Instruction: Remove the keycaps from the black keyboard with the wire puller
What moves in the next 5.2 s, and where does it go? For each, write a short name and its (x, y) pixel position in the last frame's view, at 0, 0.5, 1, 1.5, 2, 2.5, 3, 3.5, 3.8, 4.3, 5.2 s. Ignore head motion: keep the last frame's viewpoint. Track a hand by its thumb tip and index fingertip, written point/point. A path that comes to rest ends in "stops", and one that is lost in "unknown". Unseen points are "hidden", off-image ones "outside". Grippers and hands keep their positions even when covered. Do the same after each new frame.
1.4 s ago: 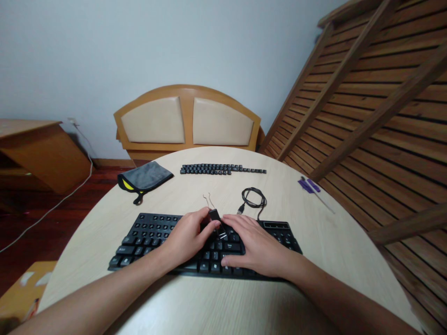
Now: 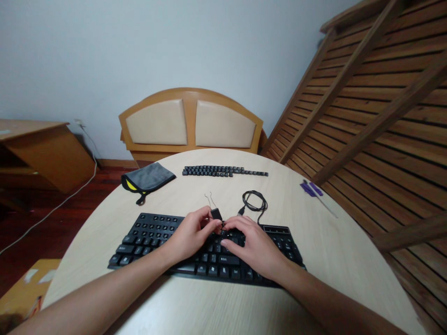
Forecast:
black keycap: (224, 232) (226, 230) (230, 228) (231, 228) (230, 229) (230, 228) (241, 202) (240, 167) (237, 173) stops
right hand: (223, 240)/(224, 234) (227, 235)/(226, 225) (227, 233)/(226, 227) (227, 232)/(228, 227) (227, 232)/(228, 229) (227, 233)/(230, 229) (238, 206)/(236, 199) (240, 168)/(237, 165) (239, 176)/(235, 172) stops

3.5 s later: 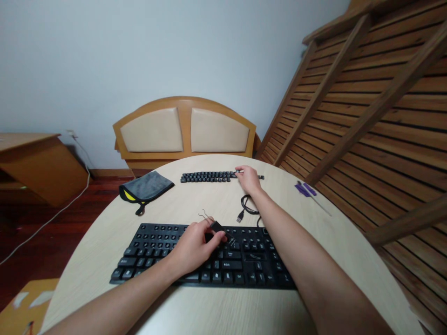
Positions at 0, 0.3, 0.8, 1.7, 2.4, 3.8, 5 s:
black keycap: (237, 172) (234, 178) (233, 179) stops
right hand: (237, 173)/(234, 170) (236, 181)/(232, 177) (235, 181)/(230, 177) (235, 181)/(229, 177) (234, 181)/(229, 177) (245, 250)/(236, 226) (232, 263)/(226, 248)

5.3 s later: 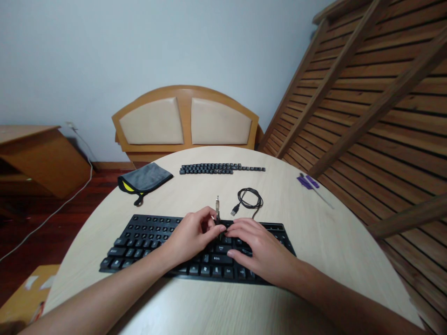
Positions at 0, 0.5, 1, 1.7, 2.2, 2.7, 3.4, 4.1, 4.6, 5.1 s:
wire keycap puller with black handle: (217, 217) (217, 219) (215, 222) (209, 215) (202, 208) (208, 214) (209, 213) (209, 214) (211, 215) (214, 222)
black keycap: hidden hidden (224, 237) (230, 228) (220, 216) (237, 171) stops
left hand: (225, 227)/(218, 226) (225, 230)/(221, 229) (223, 230)/(223, 230) (219, 217)/(218, 220) (211, 207)/(210, 209) (218, 215)/(218, 217) (218, 216)/(218, 218) (218, 216)/(218, 217) (219, 216)/(220, 218) (219, 226)/(221, 224)
right hand: (230, 252)/(226, 238) (230, 250)/(226, 238) (228, 244)/(227, 240) (231, 232)/(230, 230) (225, 217)/(223, 216) (241, 173)/(240, 172) (239, 173)/(238, 171) (240, 172)/(240, 167) (257, 276)/(241, 219) (232, 257)/(226, 232)

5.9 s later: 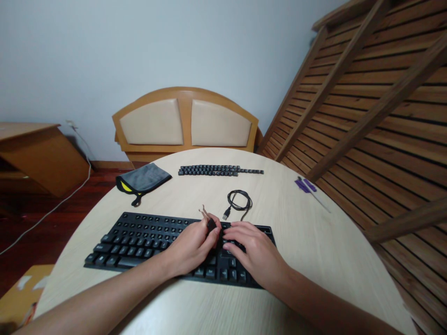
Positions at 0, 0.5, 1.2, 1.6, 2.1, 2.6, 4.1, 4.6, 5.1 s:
wire keycap puller with black handle: (211, 224) (206, 216) (210, 221) (211, 222) (212, 222) (211, 221) (215, 228) (205, 215) (209, 219)
black keycap: hidden (228, 228) (243, 174) (242, 172) stops
black keycap: hidden hidden hidden hidden hidden hidden hidden (223, 231) (248, 185)
left hand: (218, 227)/(220, 230) (215, 217)/(217, 223) (218, 224)/(221, 225) (218, 225)/(221, 226) (219, 225)/(222, 226) (219, 225)/(222, 225) (221, 236)/(223, 237) (215, 217)/(215, 223) (218, 221)/(219, 224)
right hand: (225, 244)/(220, 240) (230, 232)/(228, 228) (245, 176)/(244, 174) (244, 175)/(242, 172) (242, 175)/(240, 173) (245, 184)/(246, 172) (224, 248)/(221, 242) (225, 241)/(222, 236) (250, 188)/(249, 185)

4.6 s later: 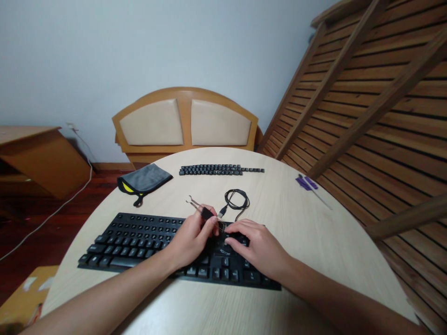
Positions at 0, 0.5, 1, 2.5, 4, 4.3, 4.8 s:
wire keycap puller with black handle: (207, 214) (211, 218) (211, 219) (212, 220) (216, 223) stops
black keycap: (226, 230) (249, 183) (247, 173) stops
left hand: (216, 216)/(217, 222) (220, 220)/(220, 223) (219, 220)/(221, 223) (221, 222)/(221, 223) (225, 232)/(224, 231) (226, 236)/(225, 236) (224, 229)/(225, 235)
right hand: (228, 240)/(224, 235) (251, 186)/(250, 184) (249, 175)/(247, 173) (247, 202)/(248, 193) (231, 251)/(226, 239) (231, 248)/(228, 241) (228, 246)/(227, 244)

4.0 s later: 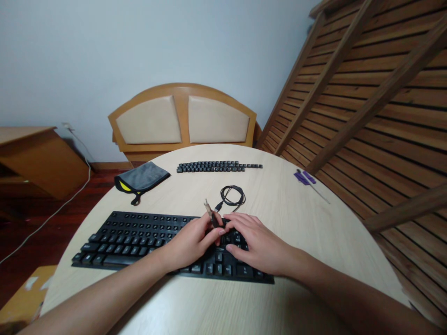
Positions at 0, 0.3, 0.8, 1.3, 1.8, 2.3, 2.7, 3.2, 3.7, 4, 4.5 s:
black keyboard: (177, 245) (177, 245) (177, 245) (177, 245) (177, 245) (177, 245) (177, 245) (177, 245) (177, 245) (177, 245) (166, 245)
black keycap: hidden hidden (225, 234) (226, 230) (247, 192) (252, 169) (248, 168) stops
left hand: (223, 228)/(222, 227) (224, 232)/(223, 232) (221, 225)/(223, 231) (218, 218)/(220, 225) (218, 217)/(221, 220) (217, 217)/(221, 220) (217, 218)/(222, 222) (218, 218)/(222, 220) (217, 218)/(221, 220) (218, 218)/(221, 221) (219, 222)/(221, 227)
right hand: (229, 247)/(224, 235) (229, 244)/(226, 237) (226, 242)/(225, 239) (228, 238)/(226, 235) (248, 195)/(246, 192) (253, 173)/(252, 171) (249, 171)/(248, 168) (248, 171)/(247, 168) (252, 178)/(255, 168) (244, 209)/(248, 200) (228, 281)/(225, 224)

